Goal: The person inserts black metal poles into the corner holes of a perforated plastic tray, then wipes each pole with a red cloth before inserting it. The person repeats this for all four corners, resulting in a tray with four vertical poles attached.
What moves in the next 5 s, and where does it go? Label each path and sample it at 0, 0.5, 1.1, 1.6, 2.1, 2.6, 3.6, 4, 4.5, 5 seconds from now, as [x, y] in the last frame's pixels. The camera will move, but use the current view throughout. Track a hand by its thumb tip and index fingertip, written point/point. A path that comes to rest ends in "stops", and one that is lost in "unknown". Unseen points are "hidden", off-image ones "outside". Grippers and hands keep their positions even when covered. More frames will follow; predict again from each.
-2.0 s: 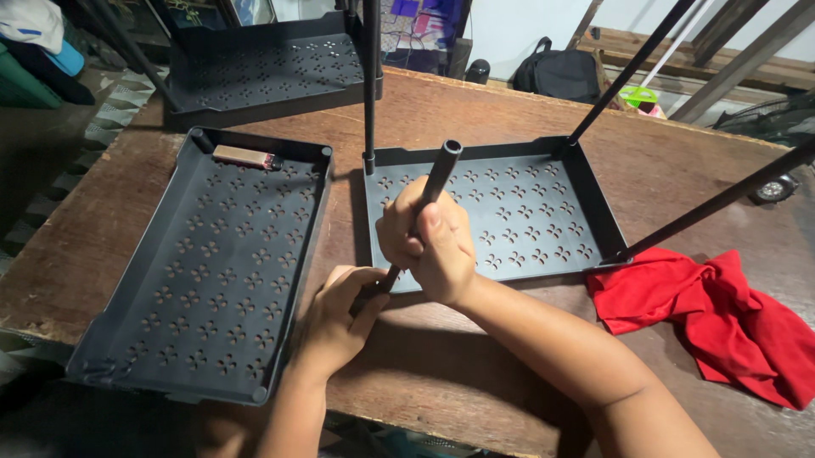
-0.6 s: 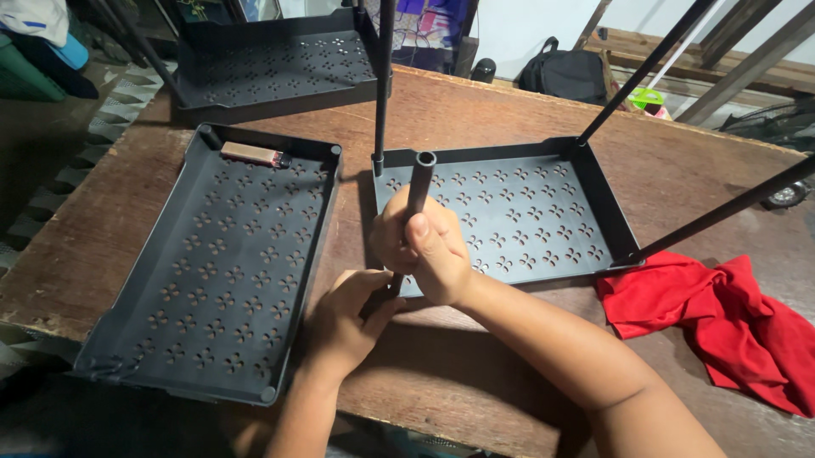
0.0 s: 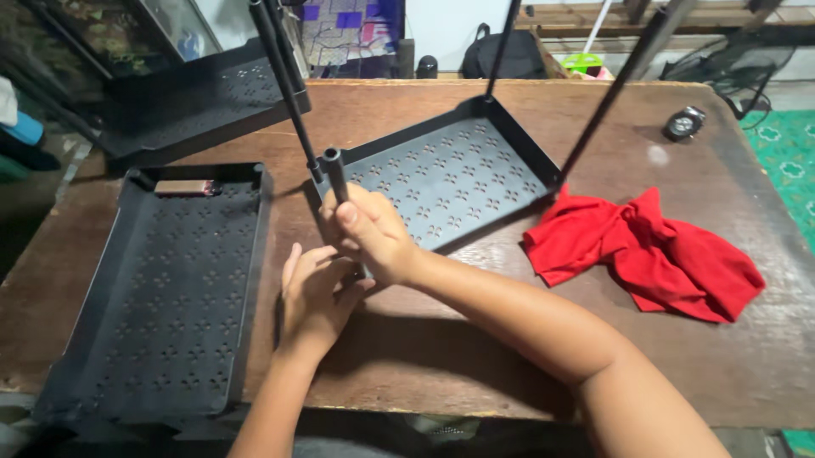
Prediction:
black perforated tray with poles: [439, 182] [470, 153] [462, 145] [455, 143] [451, 144] [452, 147] [456, 148] [452, 145] [449, 154] [443, 150]
black metal pole: [345, 210] [517, 165] [539, 177] [544, 166] [532, 177] [540, 171] [541, 174] [537, 187] [531, 164] [534, 166]
left hand: [370, 284]/[356, 267] [504, 253]/[491, 226] [504, 252]/[506, 233] [502, 252]/[497, 234] [497, 253]/[499, 233] [490, 256]/[485, 237] [488, 257]/[485, 241] [484, 258]/[483, 242] [507, 251]/[484, 235] [506, 249]/[482, 243]
right hand: [347, 207]/[335, 230] [533, 164]/[500, 191] [559, 179]/[525, 210] [554, 176]/[521, 190] [558, 172]/[525, 208] [539, 177]/[526, 189] [530, 178]/[526, 186] [518, 191]/[527, 207] [511, 172]/[514, 181] [503, 181]/[514, 201]

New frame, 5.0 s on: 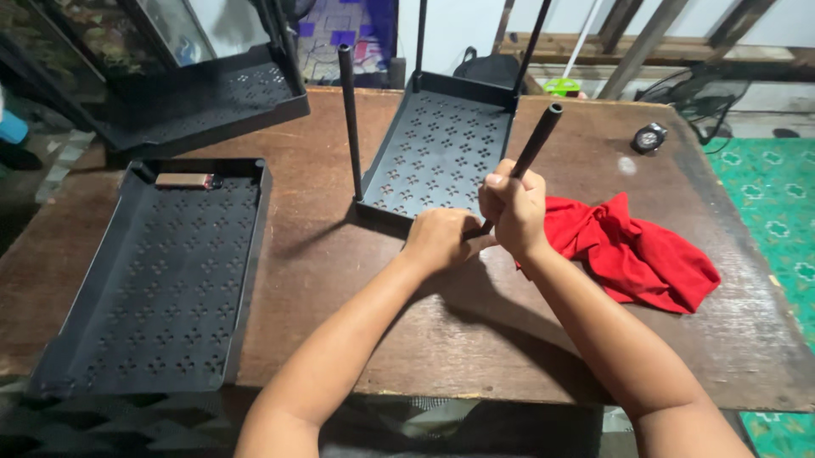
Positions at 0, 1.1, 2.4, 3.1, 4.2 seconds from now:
black perforated tray with poles: [441, 155] [417, 200] [421, 197] [419, 196] [430, 204]
black metal pole: [521, 169] [286, 196] [295, 179] [297, 172] [310, 181]
left hand: [496, 246]/[474, 242] [329, 198]/[327, 233] [299, 204]/[321, 233] [297, 192]/[327, 218] [274, 103]/[292, 156]
right hand: [494, 182]/[503, 201] [539, 186]/[546, 203] [535, 178]/[547, 190] [545, 164]/[544, 176] [635, 76]/[608, 119]

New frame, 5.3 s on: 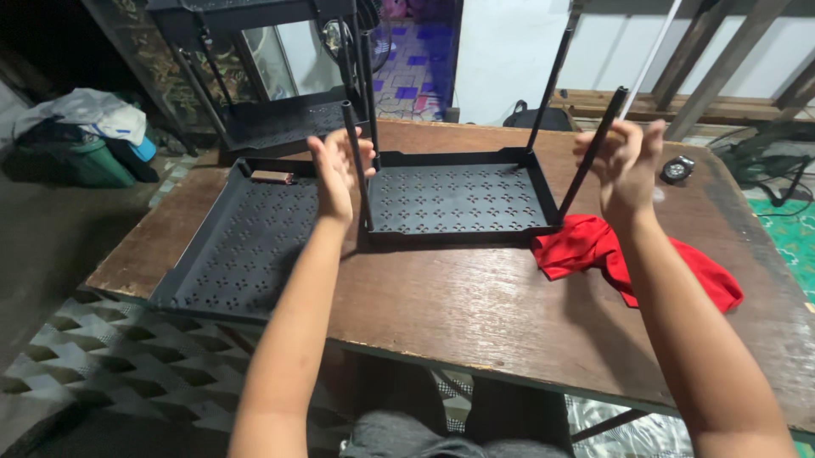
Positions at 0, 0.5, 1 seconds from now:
left hand: [309, 144]/[359, 139] [338, 208]/[358, 187] [333, 208]/[321, 192]
right hand: [660, 127]/[602, 129] [591, 207]/[584, 192] [533, 238]/[544, 234]

